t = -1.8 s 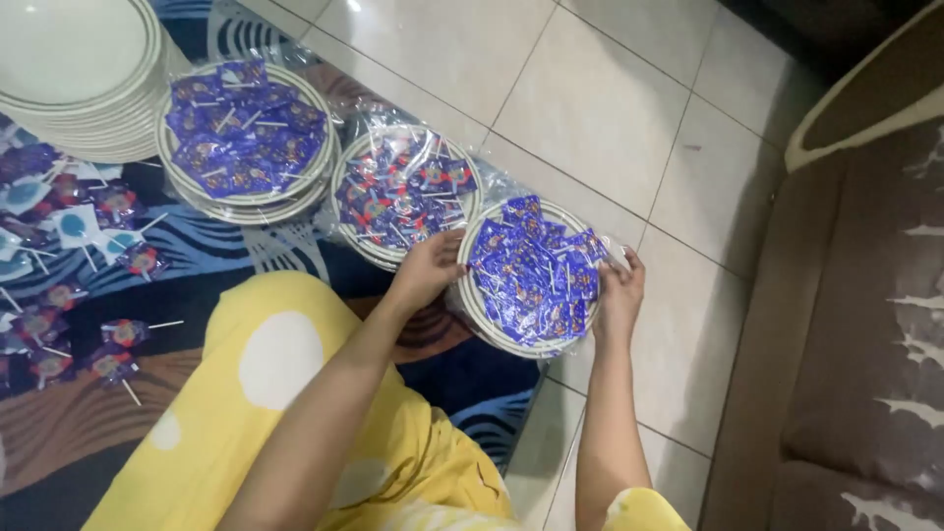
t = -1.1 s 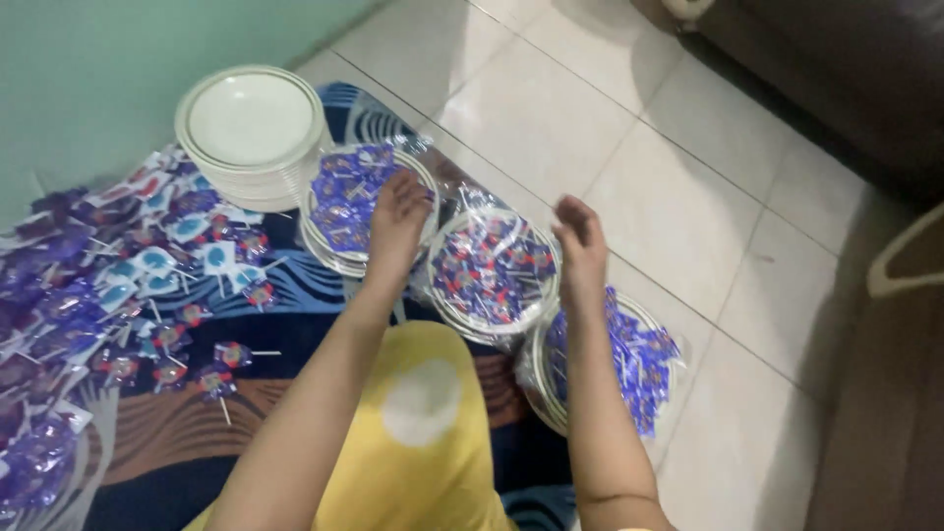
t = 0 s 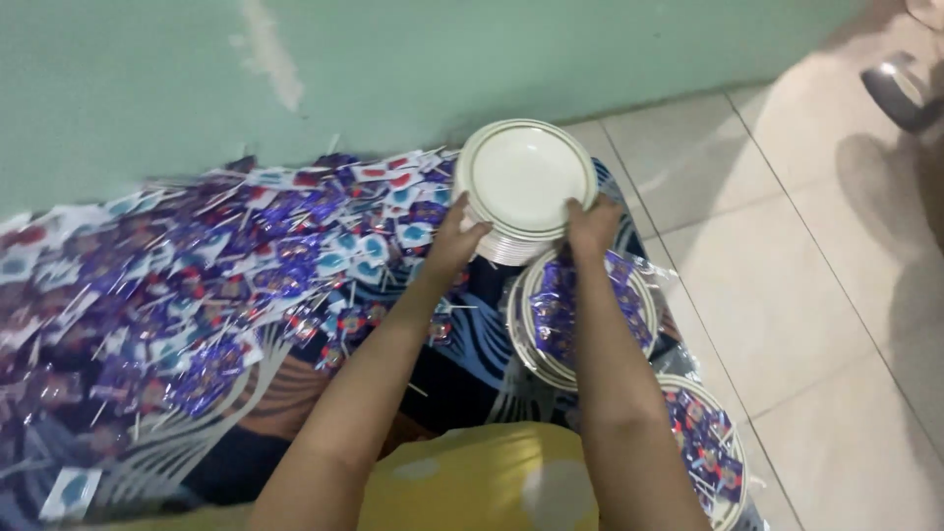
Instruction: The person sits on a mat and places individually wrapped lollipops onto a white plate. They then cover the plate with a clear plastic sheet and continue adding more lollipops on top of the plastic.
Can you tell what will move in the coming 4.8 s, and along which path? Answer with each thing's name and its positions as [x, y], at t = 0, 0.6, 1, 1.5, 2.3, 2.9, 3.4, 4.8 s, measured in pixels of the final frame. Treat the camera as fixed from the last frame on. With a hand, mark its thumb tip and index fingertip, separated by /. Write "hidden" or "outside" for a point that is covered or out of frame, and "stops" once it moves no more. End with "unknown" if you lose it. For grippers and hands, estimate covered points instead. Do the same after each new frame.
white plate with green rim: [525, 178] [391, 296] [250, 434] [260, 436] [254, 439] [254, 439] [254, 439] [290, 402]
clear plastic bag: hidden hidden hidden hidden outside outside outside [225, 351]
left hand: [491, 224]/[464, 193] [323, 303]/[318, 286] [189, 463]/[188, 451] [181, 469]/[185, 452] outside outside outside [187, 444]/[192, 436]
right hand: [573, 200]/[593, 195] [449, 307]/[475, 280] [323, 432]/[329, 395] [345, 416]/[347, 378] outside outside outside [329, 418]/[352, 401]

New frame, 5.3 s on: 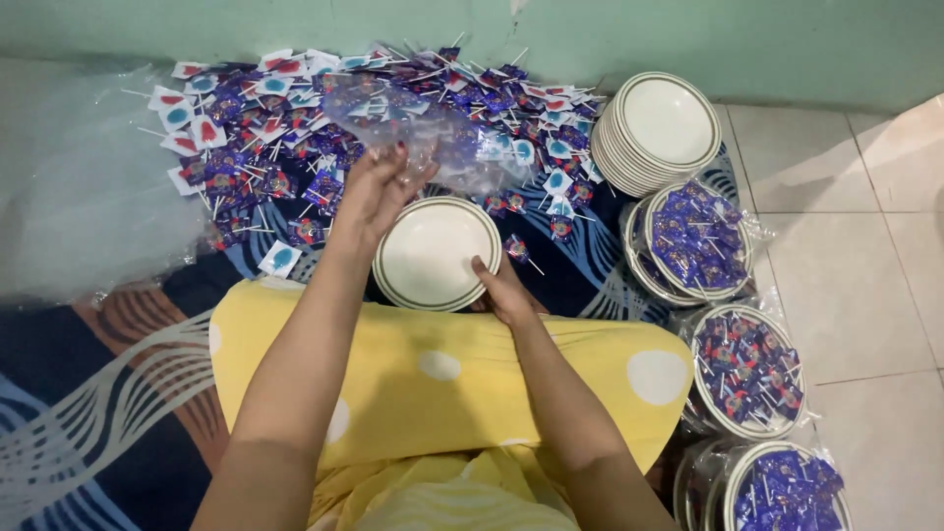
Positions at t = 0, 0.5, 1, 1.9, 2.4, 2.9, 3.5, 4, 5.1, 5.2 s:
white plate with green rim: [437, 252] [512, 261] [490, 268] [486, 194] [511, 168] [512, 182] [512, 188] [518, 193] [515, 203] [515, 205]
clear plastic bag: [417, 136] [431, 185] [427, 201] [473, 187] [507, 194] [511, 204] [511, 213] stops
left hand: [407, 152]/[390, 143] [424, 190]/[408, 186] [452, 233]/[442, 210] [464, 246]/[454, 228] [471, 302]/[468, 300] [474, 276]/[469, 246] [456, 267]/[472, 252] [470, 253]/[480, 244] [471, 221]/[469, 230] [459, 197]/[467, 213]
right hand: [470, 255]/[488, 242] [561, 243]/[565, 234] [542, 247]/[547, 240] [518, 247]/[540, 233] [518, 232]/[558, 226] [527, 226]/[555, 229] [488, 257]/[520, 238] [560, 274]/[570, 242] [571, 223]/[563, 234] [548, 237]/[552, 236]

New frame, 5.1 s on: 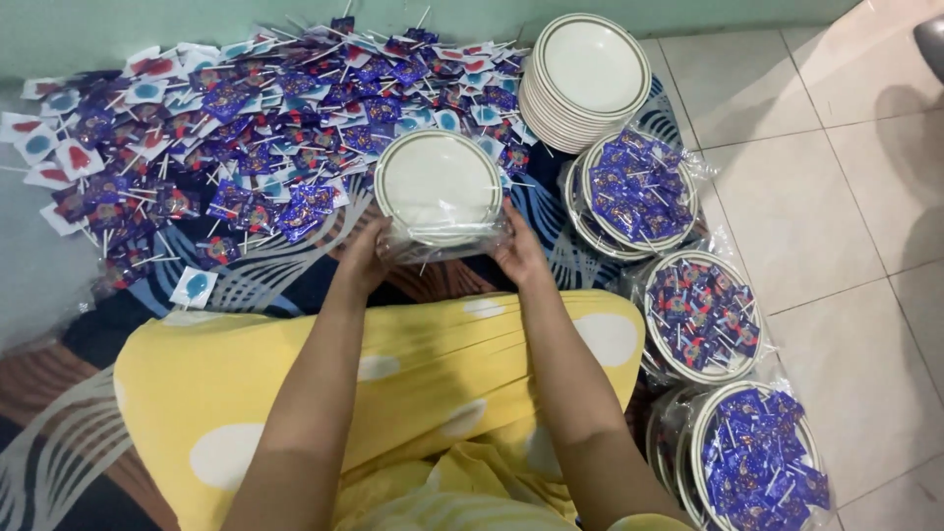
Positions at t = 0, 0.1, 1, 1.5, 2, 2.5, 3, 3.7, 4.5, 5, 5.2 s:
white plate with green rim: [438, 186] [438, 188] [441, 183] [438, 179] [435, 175] [441, 188] [445, 184] [429, 176] [429, 196] [421, 196] [415, 202]
clear plastic bag: [440, 204] [438, 203] [442, 199] [439, 195] [434, 189] [443, 201] [445, 197] [432, 190] [429, 207] [420, 200] [415, 204]
left hand: [395, 212]/[398, 222] [372, 189]/[392, 204] [405, 252]/[409, 252] [378, 200]/[383, 201] [370, 225]/[357, 205] [417, 247]/[418, 244] [390, 205]/[386, 205] [370, 221]/[360, 197] [371, 202]/[344, 233] [392, 230]/[381, 227] [398, 212]/[386, 212]
right hand: [503, 198]/[497, 210] [481, 216]/[486, 214] [514, 221]/[514, 227] [494, 207]/[508, 225] [502, 218]/[510, 203] [518, 218]/[514, 221] [496, 215]/[504, 224] [503, 217]/[510, 204] [501, 205]/[505, 213] [465, 213]/[473, 218] [470, 198]/[472, 214]

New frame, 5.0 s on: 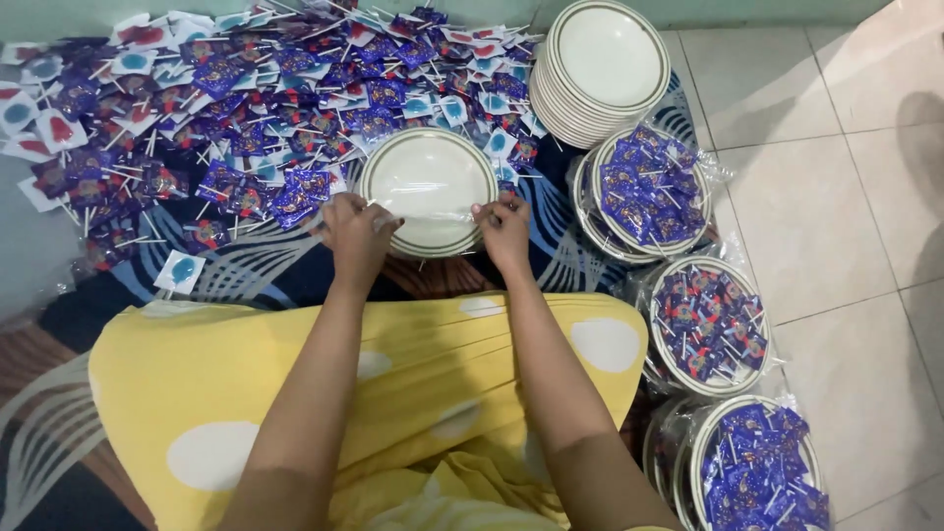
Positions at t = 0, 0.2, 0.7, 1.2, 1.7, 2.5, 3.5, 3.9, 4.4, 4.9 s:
white plate with green rim: [428, 190] [421, 197] [352, 244] [366, 225] stops
clear plastic bag: [426, 195] [421, 200] [355, 239] [366, 226] [362, 229] [369, 229] stops
purple wrapped lollipop: hidden hidden [454, 227] [457, 223] [460, 220] [376, 232] [335, 214] stops
purple wrapped lollipop: hidden hidden hidden hidden [442, 193] [442, 193] [450, 175] [464, 190] [382, 239] [390, 223]
left hand: [396, 225]/[384, 222] [403, 208]/[390, 207] [340, 228]/[331, 235] [345, 219]/[338, 230] [340, 242]/[333, 233] [332, 247]/[312, 221] [317, 231]/[298, 211] [321, 232]/[308, 218] [323, 234]/[308, 221] [313, 231]/[307, 219]
right hand: [473, 210]/[480, 216] [479, 195]/[480, 211] [405, 243]/[414, 244] [409, 216]/[418, 221] [476, 227]/[468, 216] [366, 273]/[364, 251] [436, 211]/[441, 191] [465, 200]/[474, 185] [409, 261]/[394, 245] [372, 265]/[383, 241]

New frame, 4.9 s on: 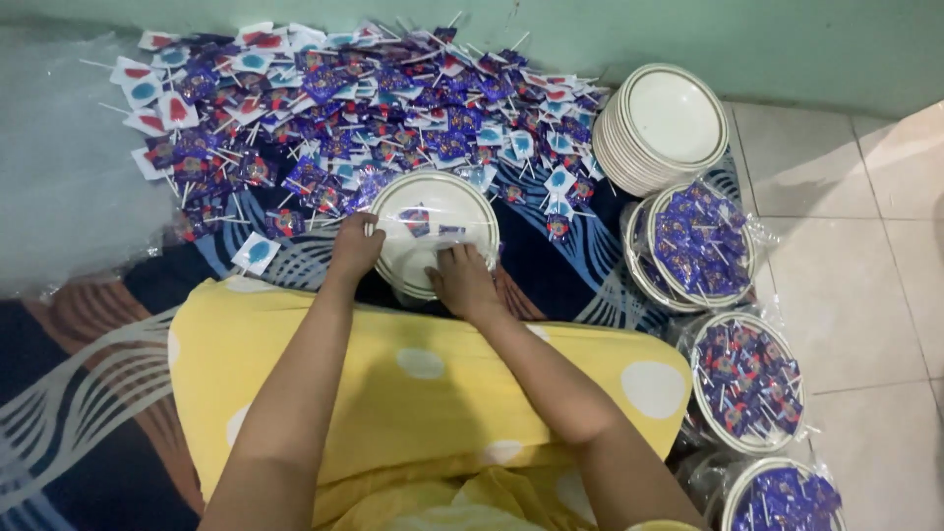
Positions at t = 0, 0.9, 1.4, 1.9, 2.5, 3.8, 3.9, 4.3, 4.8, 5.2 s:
purple wrapped lollipop: [451, 236] [430, 207] stops
blue lollipop in white and purple wrapper: [257, 254] [260, 247] [432, 254] [449, 282] [439, 224] stops
purple wrapped lollipop: hidden hidden hidden hidden hidden hidden hidden [456, 254] [455, 231] [459, 225]
purple wrapped lollipop: [285, 223] [285, 223] [285, 223] [285, 223] [285, 223] [285, 223] [285, 223] [271, 229] [279, 218] [359, 209]
left hand: [380, 232]/[374, 221] [264, 253]/[255, 251] [429, 251]/[425, 239] [411, 267]/[403, 247] [394, 233]/[391, 226] [330, 257]/[335, 236] [334, 260]/[338, 242] [316, 246]/[300, 223] [290, 235]/[281, 221] [379, 222]/[373, 192]
right hand: [429, 273]/[442, 252] [435, 275]/[433, 262] [444, 266]/[434, 264] [473, 284]/[463, 280] [480, 236]/[467, 233] [466, 287]/[463, 276] [471, 278]/[465, 271] [458, 286]/[447, 264] [448, 289]/[442, 272] [605, 219]/[601, 197]

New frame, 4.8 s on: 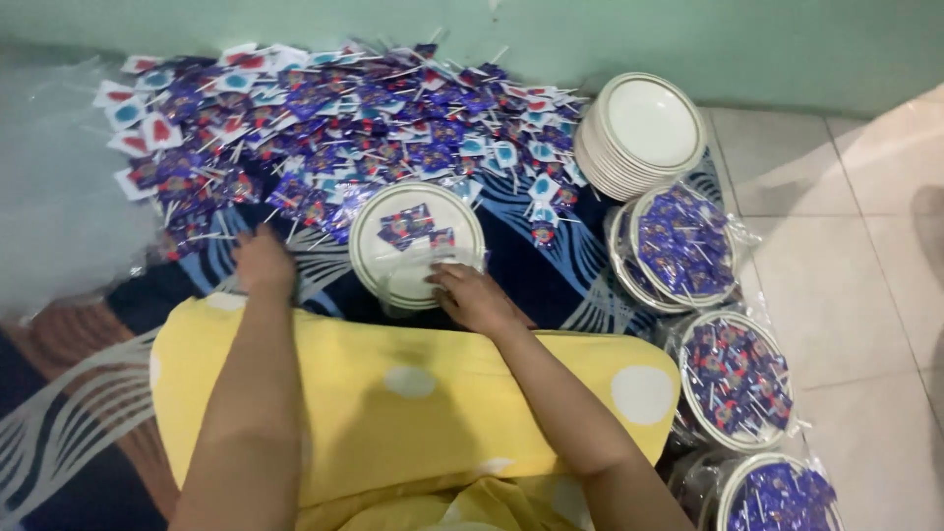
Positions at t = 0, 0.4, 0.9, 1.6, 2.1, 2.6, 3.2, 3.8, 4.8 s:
purple wrapped lollipop: [265, 233] [341, 220] [415, 245] [411, 249] hidden hidden hidden hidden hidden
purple wrapped lollipop: [543, 233] [543, 233] [543, 234] [544, 235] [457, 286] [423, 263] [421, 236] hidden hidden
purple wrapped lollipop: hidden hidden hidden [311, 205] [311, 205] [311, 205] [301, 212] [365, 241] [400, 234]
left hand: [277, 249]/[268, 236] [363, 231]/[356, 203] [428, 261]/[431, 267] [448, 300]/[431, 264] [421, 289]/[417, 283] [312, 247]/[307, 220] [298, 233]/[283, 216] [353, 259]/[363, 227] [434, 291]/[397, 249]
right hand: [435, 297]/[429, 280] [586, 222]/[581, 201] [533, 251]/[538, 239] [543, 255]/[542, 236] [458, 295]/[454, 286] [438, 288]/[429, 269] [382, 275]/[402, 262] [394, 286]/[392, 258] [478, 277]/[474, 264]

